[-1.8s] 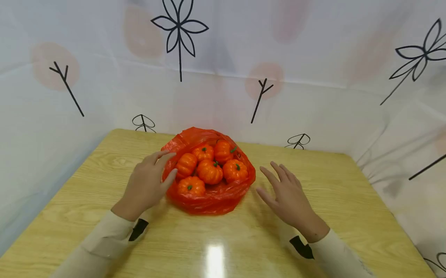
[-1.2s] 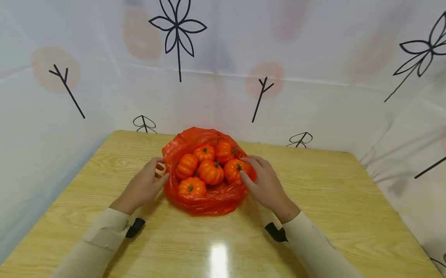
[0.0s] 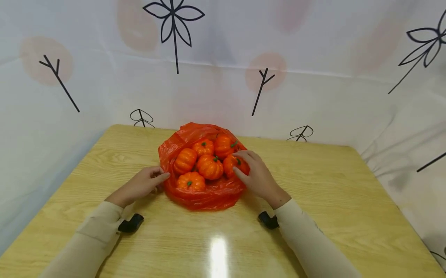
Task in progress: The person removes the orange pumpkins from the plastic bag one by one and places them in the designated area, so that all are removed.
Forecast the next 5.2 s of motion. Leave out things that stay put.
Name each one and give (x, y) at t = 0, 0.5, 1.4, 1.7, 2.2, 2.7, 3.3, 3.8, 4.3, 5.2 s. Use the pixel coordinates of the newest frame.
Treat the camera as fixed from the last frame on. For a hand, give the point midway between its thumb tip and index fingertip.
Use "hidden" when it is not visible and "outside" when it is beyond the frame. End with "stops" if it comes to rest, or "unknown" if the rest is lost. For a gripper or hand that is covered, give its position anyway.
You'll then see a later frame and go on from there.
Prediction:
small orange pumpkin: (235, 166) (235, 166) (234, 169) (233, 169) (233, 169) (233, 169) (234, 168) (235, 167) (243, 160) (266, 154)
right hand: (239, 163) (239, 166) (238, 170) (238, 171) (237, 171) (237, 171) (239, 170) (240, 170) (248, 163) (272, 155)

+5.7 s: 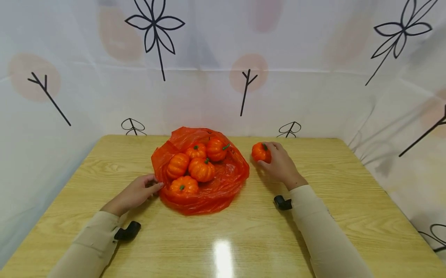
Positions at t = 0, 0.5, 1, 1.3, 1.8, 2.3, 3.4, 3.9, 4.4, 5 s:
right hand: (267, 153) (269, 154) (267, 155) (267, 156) (262, 156) (255, 151) (227, 167) (215, 177) (203, 182) (188, 185)

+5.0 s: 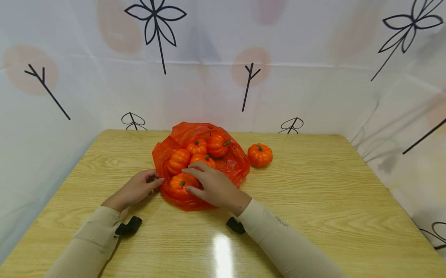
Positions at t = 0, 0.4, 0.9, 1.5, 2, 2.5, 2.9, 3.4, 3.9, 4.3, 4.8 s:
small orange pumpkin: (184, 185) (183, 186) (184, 187) (186, 188) (187, 188) (187, 189) (187, 189) (186, 188) (187, 188) (187, 187) (196, 173)
right hand: (190, 181) (188, 188) (189, 186) (190, 187) (191, 190) (189, 189) (189, 189) (189, 189) (189, 190) (190, 190) (201, 177)

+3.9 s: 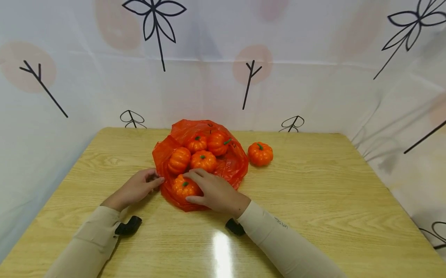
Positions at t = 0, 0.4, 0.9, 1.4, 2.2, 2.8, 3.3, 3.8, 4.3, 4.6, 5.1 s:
small orange pumpkin: (187, 187) (188, 187) (196, 173) (211, 167) (227, 159) (232, 157) (236, 154) (240, 151) (244, 149) stops
right hand: (189, 189) (190, 189) (202, 177) (218, 169) (233, 163) (238, 159) (242, 155) (247, 152) (251, 150) stops

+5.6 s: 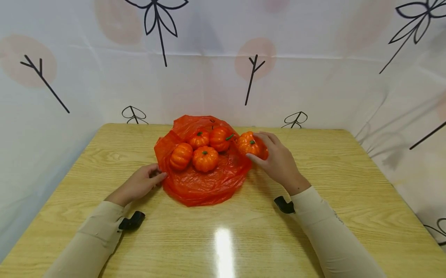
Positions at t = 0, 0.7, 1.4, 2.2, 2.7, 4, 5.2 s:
small orange pumpkin: (249, 145) (250, 146) (253, 145) (258, 142) (261, 140) (268, 139) (285, 139)
right hand: (257, 146) (258, 146) (260, 145) (266, 142) (269, 139) (275, 137) (292, 136)

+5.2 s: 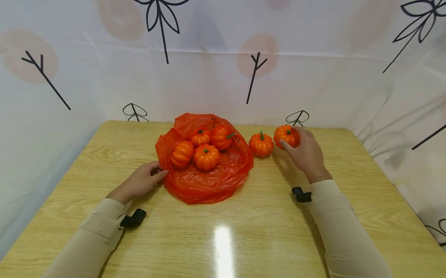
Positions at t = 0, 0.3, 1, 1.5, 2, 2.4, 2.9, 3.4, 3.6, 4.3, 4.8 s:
small orange pumpkin: (286, 137) (288, 141) (287, 146) stops
right hand: (293, 135) (295, 137) (294, 142) (292, 134) (269, 138) (252, 149) (239, 159) (235, 162) (231, 163) (222, 161) (215, 157)

